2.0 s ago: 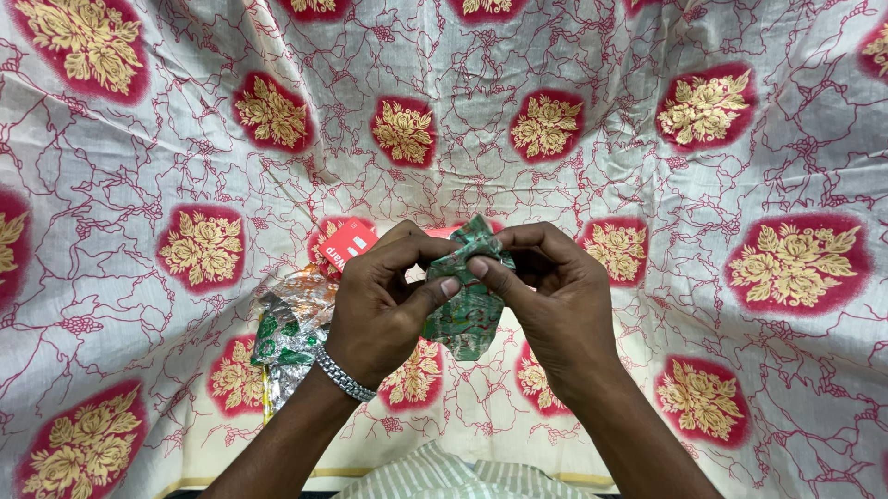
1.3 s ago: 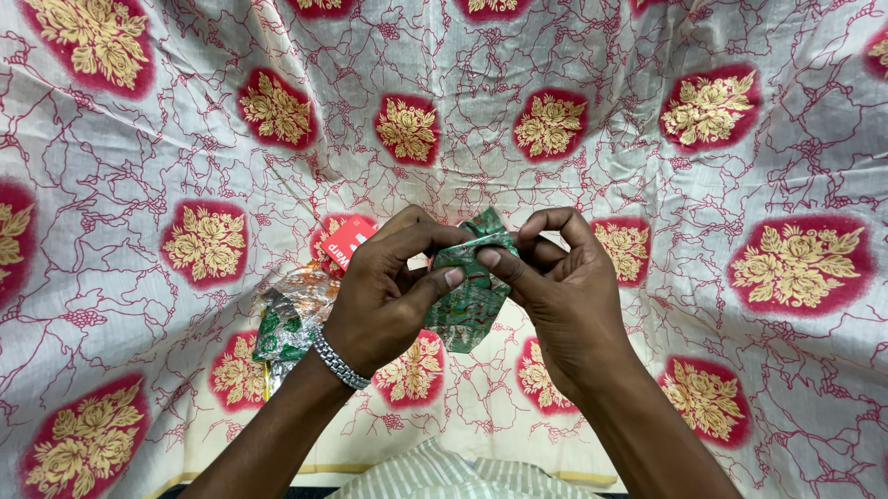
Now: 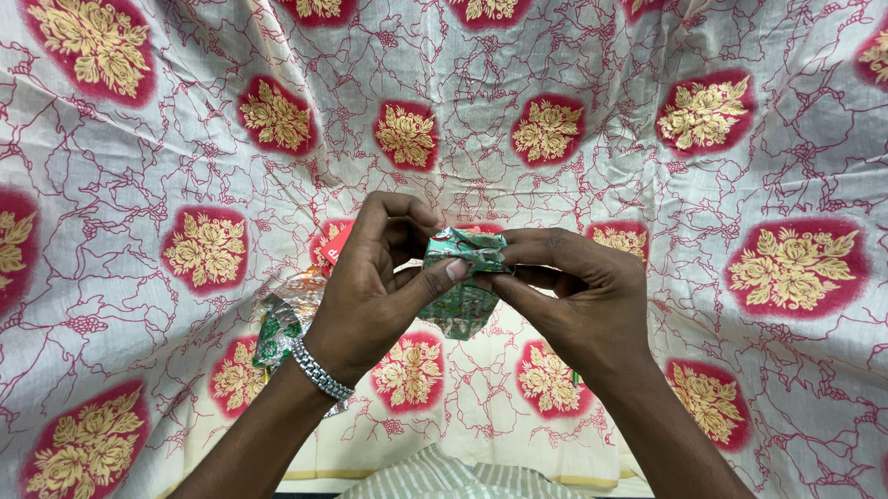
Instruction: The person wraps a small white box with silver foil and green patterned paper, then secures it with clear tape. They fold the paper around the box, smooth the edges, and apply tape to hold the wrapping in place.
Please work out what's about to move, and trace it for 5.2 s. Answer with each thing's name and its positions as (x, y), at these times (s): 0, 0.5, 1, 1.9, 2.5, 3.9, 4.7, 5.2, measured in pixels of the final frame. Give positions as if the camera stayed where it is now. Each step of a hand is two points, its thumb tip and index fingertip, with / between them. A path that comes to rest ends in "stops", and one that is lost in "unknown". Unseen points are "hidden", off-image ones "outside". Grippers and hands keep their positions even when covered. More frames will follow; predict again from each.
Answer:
small box wrapped in green patterned paper: (462, 281) (463, 281) (463, 275) (456, 312) (452, 304) (448, 313) stops
left hand: (454, 273)/(440, 228) (446, 270)/(446, 262) (451, 261)/(449, 259) (445, 304)/(447, 302) (439, 301)/(440, 296) (424, 306)/(436, 297) (434, 320)/(444, 306) (433, 323)/(440, 314)
right hand: (494, 285)/(496, 257) (488, 291)/(491, 265) (485, 271)/(504, 245) (475, 306)/(472, 286) (468, 301)/(465, 299) (464, 314)/(454, 301) (466, 313)/(460, 299) (470, 323)/(458, 307)

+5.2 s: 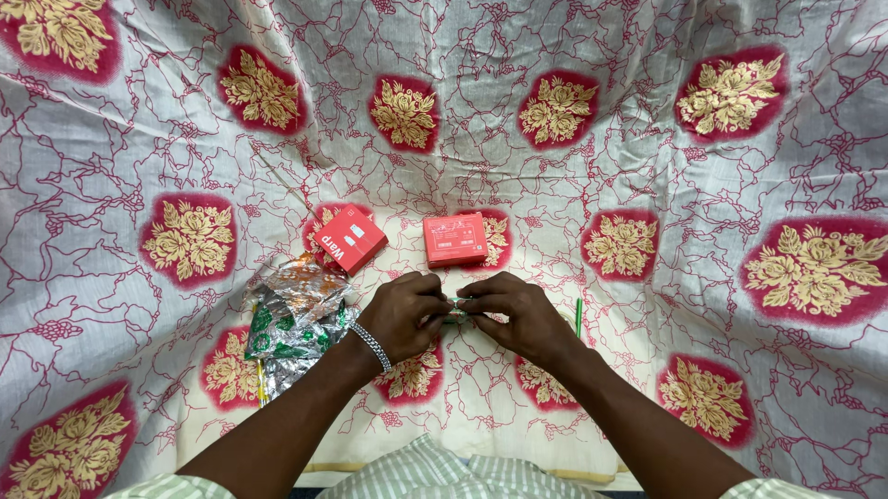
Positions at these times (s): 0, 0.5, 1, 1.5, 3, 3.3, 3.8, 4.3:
left hand: (438, 322)/(445, 312) (434, 328)/(449, 306) (443, 316)/(453, 298) (440, 311)/(450, 292) (447, 316)/(449, 307) (448, 315)/(450, 306) (440, 333)/(450, 311) (447, 331)/(446, 314)
right hand: (477, 322)/(464, 306) (474, 321)/(464, 304) (462, 313)/(464, 300) (461, 298)/(463, 291) (466, 319)/(464, 304) (465, 319)/(465, 309) (469, 318)/(466, 306) (477, 336)/(466, 312)

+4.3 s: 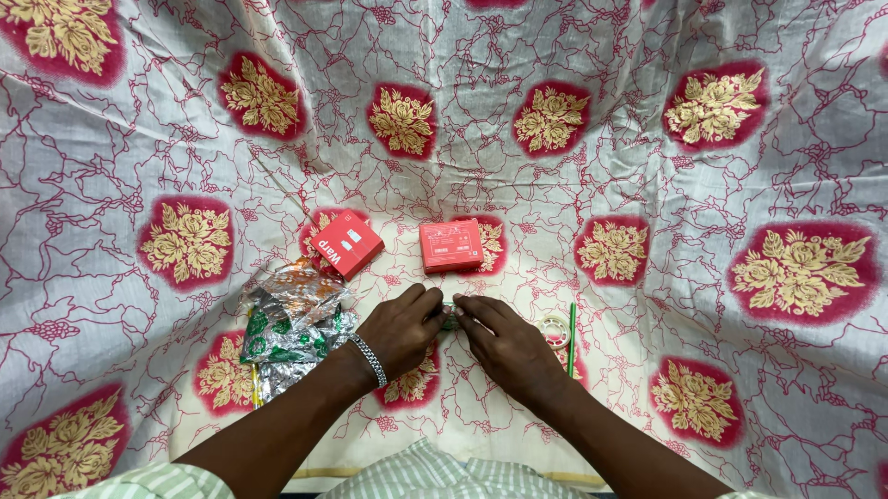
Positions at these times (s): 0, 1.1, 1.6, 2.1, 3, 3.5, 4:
small box wrapped in green patterned paper: (450, 317) (461, 331) (474, 343) (495, 339) (485, 325) stops
roll of clear tape: (554, 328) hidden hidden (567, 331) (561, 297) (566, 305) (557, 315)
left hand: (441, 334)/(440, 317) (481, 340)/(492, 287) (495, 359)/(498, 299) (514, 369)/(522, 314) (506, 377)/(532, 300) (518, 379)/(549, 298) (514, 377)/(542, 296)
right hand: (471, 339)/(460, 315) (487, 282)/(475, 278) (500, 305)/(491, 297) (545, 350)/(578, 317) (527, 317)/(541, 261) (529, 323)/(531, 270) (521, 332)/(514, 271)

